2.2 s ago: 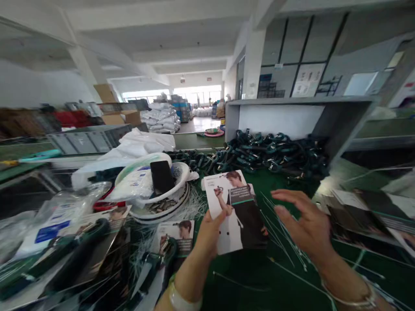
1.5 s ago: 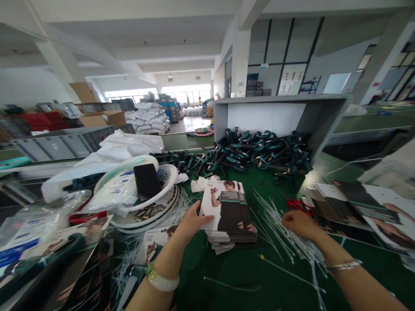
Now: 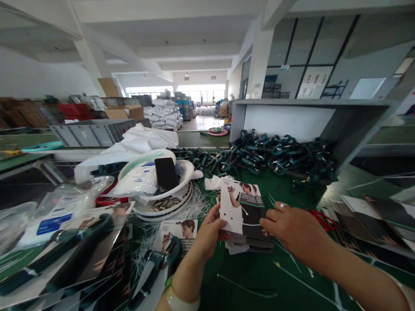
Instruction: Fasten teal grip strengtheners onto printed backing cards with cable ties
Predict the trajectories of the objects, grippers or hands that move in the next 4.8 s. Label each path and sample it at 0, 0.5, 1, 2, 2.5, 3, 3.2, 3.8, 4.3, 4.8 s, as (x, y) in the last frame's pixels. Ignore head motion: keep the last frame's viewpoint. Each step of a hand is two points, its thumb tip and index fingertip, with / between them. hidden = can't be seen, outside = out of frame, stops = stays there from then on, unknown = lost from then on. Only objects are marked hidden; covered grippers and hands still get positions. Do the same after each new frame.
printed backing card: (244, 210) (244, 211) (246, 212) (264, 204) (272, 198) (273, 198) (267, 205) (248, 213) (246, 209) (247, 208)
white cable tie: (250, 225) (248, 219) (242, 208) (256, 202) (264, 198) (275, 216) (270, 215) (234, 220) (234, 219) hidden
left hand: (226, 223)/(223, 203) (230, 221)/(226, 203) (231, 215)/(232, 209) (252, 213)/(254, 211) (270, 199)/(270, 204) (277, 210)/(274, 216) (268, 206)/(263, 209) (236, 218)/(239, 218) (230, 218)/(228, 209) (228, 217)/(227, 207)
right hand: (273, 223)/(268, 228) (263, 210)/(261, 216) (263, 218)/(254, 216) (273, 228)/(272, 218) (284, 220)/(280, 213) (284, 224)/(280, 214) (276, 229)/(272, 217) (247, 238)/(241, 229) (239, 226)/(237, 218) (243, 214)/(241, 218)

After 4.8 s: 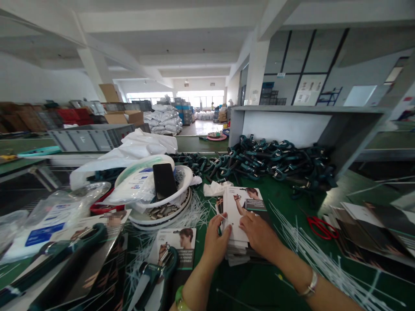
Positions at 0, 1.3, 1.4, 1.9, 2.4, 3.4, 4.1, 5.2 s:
teal grip strengthener: hidden (277, 172) (279, 173) (275, 207) (288, 195) (246, 212) stops
left hand: (227, 226)/(226, 214) (230, 231)/(227, 215) (230, 231)/(227, 215) (230, 230)/(226, 215) (230, 231)/(227, 215) (235, 199)/(231, 192) (249, 199)/(251, 199) (245, 207)/(251, 207)
right hand: (243, 222)/(241, 226) (274, 165)/(275, 161) (277, 169)/(277, 166) (277, 205)/(278, 204) (290, 193)/(292, 194) (259, 224)/(250, 216) (252, 219)/(247, 221) (248, 207)/(251, 215)

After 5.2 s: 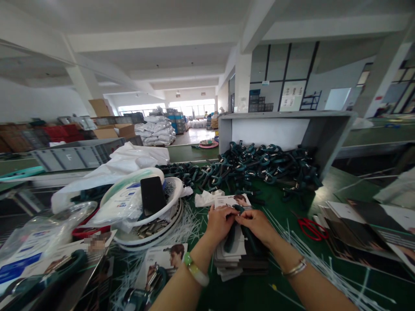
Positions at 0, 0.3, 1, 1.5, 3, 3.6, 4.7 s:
left hand: (234, 215)/(240, 215) (237, 216)/(239, 215) (236, 217)/(238, 214) (235, 219)/(233, 216) (219, 238)/(225, 232) (218, 240)/(225, 233) (229, 237)/(232, 235)
right hand: (236, 216)/(240, 224) (236, 219)/(241, 224) (235, 214)/(233, 214) (239, 226)/(238, 231) (231, 235)/(230, 232) (232, 235)/(231, 234) (233, 240)/(231, 233)

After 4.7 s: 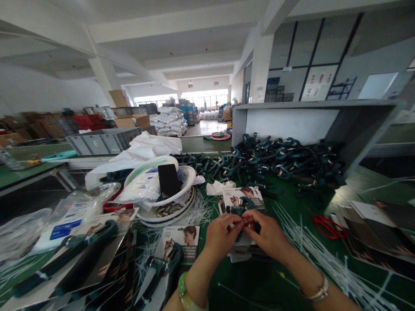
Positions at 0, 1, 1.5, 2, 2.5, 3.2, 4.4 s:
teal grip strengthener: (244, 211) (247, 214) (245, 212) (246, 212) (248, 210) (247, 211) (253, 212)
red-handled scissors: (327, 226) (327, 226) (327, 226) (327, 226) (327, 226) (327, 226) (277, 219)
white cable tie: (241, 222) (245, 223) (244, 227) (250, 234) (249, 230) (252, 235) hidden
left hand: (241, 224)/(244, 223) (240, 232)/(239, 224) (239, 224)/(235, 222) (243, 223)/(237, 221) (243, 221)/(233, 225) (244, 223)/(235, 227) (249, 214)/(250, 219)
right hand: (245, 227)/(243, 221) (253, 224)/(247, 217) (253, 231)/(251, 236) (255, 232)/(257, 239) (254, 228)/(254, 234) (259, 237)/(258, 243) (285, 222)/(273, 212)

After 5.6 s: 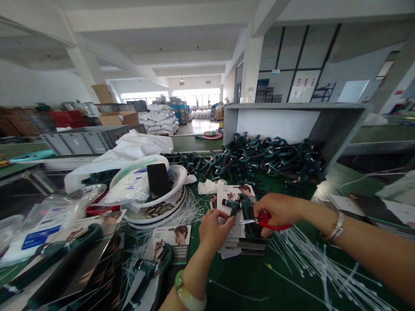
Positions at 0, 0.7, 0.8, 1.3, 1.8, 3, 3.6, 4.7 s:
printed backing card: (239, 213) (239, 213) (239, 213) (240, 213) (127, 240) (132, 259) stops
teal grip strengthener: (241, 209) (239, 209) (239, 209) (237, 209) (127, 233) (137, 253) stops
red-handled scissors: (263, 222) (251, 212) (252, 212) (269, 218) (289, 233) hidden (324, 233) (324, 233)
white cable tie: (233, 221) (233, 222) (233, 222) (228, 219) (106, 242) (105, 275) stops
printed backing card: hidden hidden hidden hidden (240, 217) (240, 217) (240, 214) (239, 208)
white cable tie: hidden hidden hidden hidden hidden hidden (267, 227) (271, 204)
left hand: (231, 217)/(227, 218) (233, 219)/(227, 220) (233, 219)/(227, 220) (230, 219)/(227, 214) (109, 243)/(109, 235) (216, 258)/(216, 265) (230, 217)/(219, 209) (239, 213)/(235, 207)
right hand: (265, 236)/(260, 221) (254, 228)/(248, 218) (255, 228)/(248, 218) (264, 229)/(259, 221) (277, 230)/(276, 227) unknown

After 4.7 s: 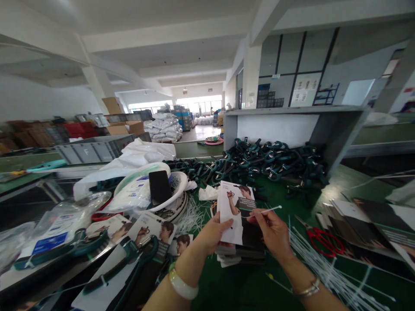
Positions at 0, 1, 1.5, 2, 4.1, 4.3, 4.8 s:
printed backing card: (237, 214) (243, 224) (247, 230) (223, 221) (250, 238) (253, 240) (250, 243)
white cable tie: (268, 210) (269, 212) (251, 215) (233, 218) hidden hidden (249, 236)
left hand: (236, 219)/(233, 213) (233, 236)/(229, 212) (232, 240)/(232, 215) (219, 234)/(221, 227) (234, 242)/(232, 218) (236, 244)/(235, 222) (236, 249)/(235, 226)
right hand: (256, 213)/(254, 215) (263, 220)/(257, 214) (248, 209)/(239, 217) (237, 224)/(230, 226) unknown

